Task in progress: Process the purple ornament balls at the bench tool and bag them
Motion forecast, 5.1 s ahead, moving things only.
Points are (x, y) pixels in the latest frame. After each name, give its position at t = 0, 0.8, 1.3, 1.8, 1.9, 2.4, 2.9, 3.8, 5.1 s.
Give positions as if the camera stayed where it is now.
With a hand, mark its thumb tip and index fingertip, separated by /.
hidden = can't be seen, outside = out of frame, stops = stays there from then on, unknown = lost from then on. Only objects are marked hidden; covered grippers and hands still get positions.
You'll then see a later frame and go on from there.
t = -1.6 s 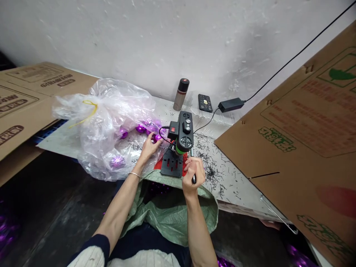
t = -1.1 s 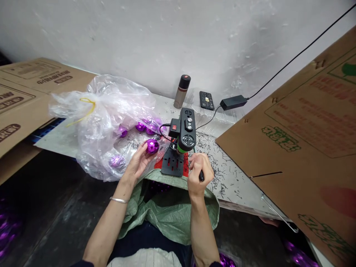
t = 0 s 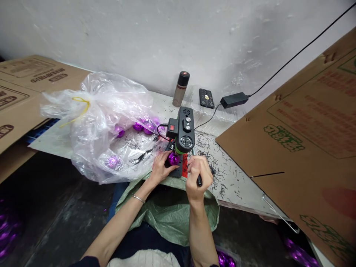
purple ornament ball: (174, 159) (174, 158) (174, 159) (169, 166) (167, 174) (158, 198) hidden hidden hidden
purple ornament ball: (149, 129) (149, 129) (149, 129) (149, 129) (149, 129) (147, 127) (147, 152) (170, 158) (174, 159)
drill press lever with black handle: (199, 179) (191, 183) (190, 183) (202, 177) (198, 181) (194, 182) (200, 177) (199, 179) (192, 184)
left hand: (178, 165)/(173, 152) (178, 166)/(174, 153) (178, 165)/(173, 152) (174, 174)/(171, 160) (172, 180)/(167, 161) (153, 133)/(152, 123) (144, 149)/(149, 150) (173, 164)/(171, 154) (177, 164)/(174, 155)
right hand: (196, 162)/(188, 173) (191, 171)/(181, 176) (189, 173)/(180, 175) (199, 158)/(190, 172) (196, 163)/(187, 173) (193, 166)/(184, 175) (197, 159)/(188, 173) (196, 161)/(187, 172) (190, 170)/(181, 175)

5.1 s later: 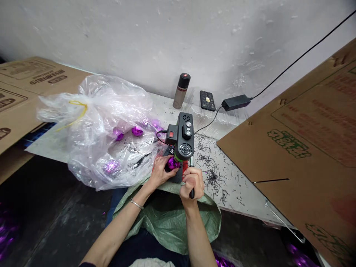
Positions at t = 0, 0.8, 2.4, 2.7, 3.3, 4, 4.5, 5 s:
purple ornament ball: (156, 126) (156, 126) hidden (145, 159) (170, 162) (174, 164) stops
drill press lever with black handle: (192, 192) (191, 192) (193, 191) (198, 188) (202, 187) (195, 191) (191, 192) (187, 192)
right hand: (191, 177)/(181, 183) (190, 179)/(181, 183) (192, 175)/(183, 185) (196, 170)/(187, 181) (198, 167)/(189, 180) (194, 174)/(184, 182) (191, 180)/(181, 182) (189, 181)/(180, 183)

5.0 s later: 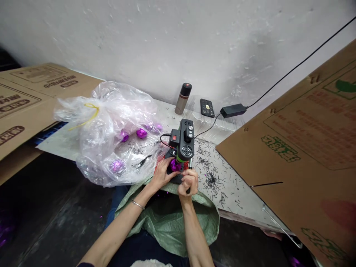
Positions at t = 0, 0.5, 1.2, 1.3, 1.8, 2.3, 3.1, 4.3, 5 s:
purple ornament ball: (176, 165) (174, 181) hidden hidden hidden hidden hidden hidden hidden
purple ornament ball: (142, 133) (142, 133) (142, 131) (145, 132) (152, 146) (171, 162) (176, 162) (176, 163) (171, 187)
drill press lever with black handle: (188, 189) (198, 186) (194, 187) (194, 187) (200, 183) (205, 180) (201, 184) (192, 189) (196, 187)
left hand: (178, 170)/(174, 158) (174, 190)/(171, 171) (148, 130)/(144, 130) (151, 133)/(146, 130) (148, 141)/(148, 140) (174, 166)/(170, 157) (178, 169)/(174, 157) (177, 169)/(173, 158) (162, 181)/(164, 166)
right hand: (190, 178)/(181, 181) (197, 169)/(188, 179) (194, 172)/(185, 181) (194, 172)/(185, 181) (198, 166)/(189, 178) (201, 162)/(193, 175) (198, 167)/(188, 175) (191, 178)/(182, 181) (195, 172)/(186, 180)

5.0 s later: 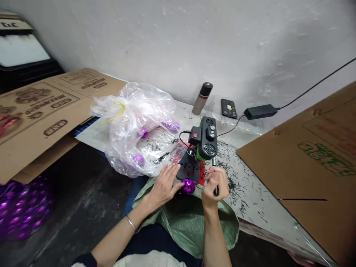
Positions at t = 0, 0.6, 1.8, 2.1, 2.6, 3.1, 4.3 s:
purple ornament ball: (139, 159) hidden (144, 143) (145, 140) (157, 155) (181, 162) (190, 166)
left hand: (178, 180)/(180, 165) (150, 166)/(143, 161) (146, 148)/(139, 141) (149, 145)/(147, 136) (153, 152)/(159, 148) (185, 164)/(180, 156) (193, 171)/(190, 158)

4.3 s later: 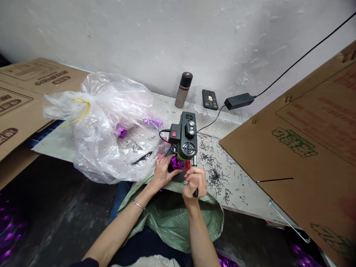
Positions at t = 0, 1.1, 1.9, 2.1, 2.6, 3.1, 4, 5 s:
purple ornament ball: (121, 131) (121, 131) (115, 128) (115, 127) (131, 147) (163, 163) (178, 163) (177, 163)
drill press lever with black handle: (195, 191) (200, 190) (195, 191) (195, 190) (196, 190) (207, 185) (205, 188) (195, 190)
left hand: (180, 168)/(175, 156) (180, 168)/(175, 156) (121, 134)/(121, 127) (121, 133)/(115, 124) (131, 142)/(133, 138) (170, 166)/(163, 154) (179, 169)/(177, 155) (178, 169)/(177, 156)
right hand: (194, 178)/(184, 182) (198, 174)/(187, 182) (196, 175)/(185, 183) (196, 175)/(185, 183) (196, 174)/(185, 183) (203, 165)/(195, 181) (200, 168)/(192, 179) (194, 178)/(184, 182)

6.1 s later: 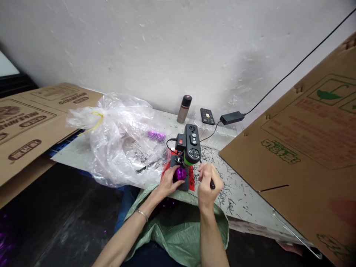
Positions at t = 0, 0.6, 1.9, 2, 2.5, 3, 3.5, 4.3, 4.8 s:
purple ornament ball: (181, 174) (168, 222) hidden hidden hidden hidden hidden hidden hidden
purple ornament ball: (160, 137) (160, 137) (150, 148) (153, 150) (171, 168) (178, 171) (181, 172) stops
purple ornament ball: (152, 135) (152, 135) (141, 159) (140, 159) (136, 158) stops
drill press lever with black handle: (212, 183) (203, 191) (201, 191) (203, 190) (211, 183) (210, 186) (208, 188) (199, 194) (199, 194)
left hand: (182, 181)/(180, 167) (148, 142)/(149, 139) (155, 147)/(154, 146) (152, 146)/(157, 148) (176, 171)/(171, 163) (182, 177)/(177, 166) stops
right hand: (206, 170)/(198, 181) (201, 176)/(194, 186) (199, 176)/(192, 186) (201, 175)/(193, 185) (207, 165)/(201, 180) (205, 169)/(199, 181) (204, 172)/(197, 183) (198, 182)/(190, 187) (198, 183)/(190, 187)

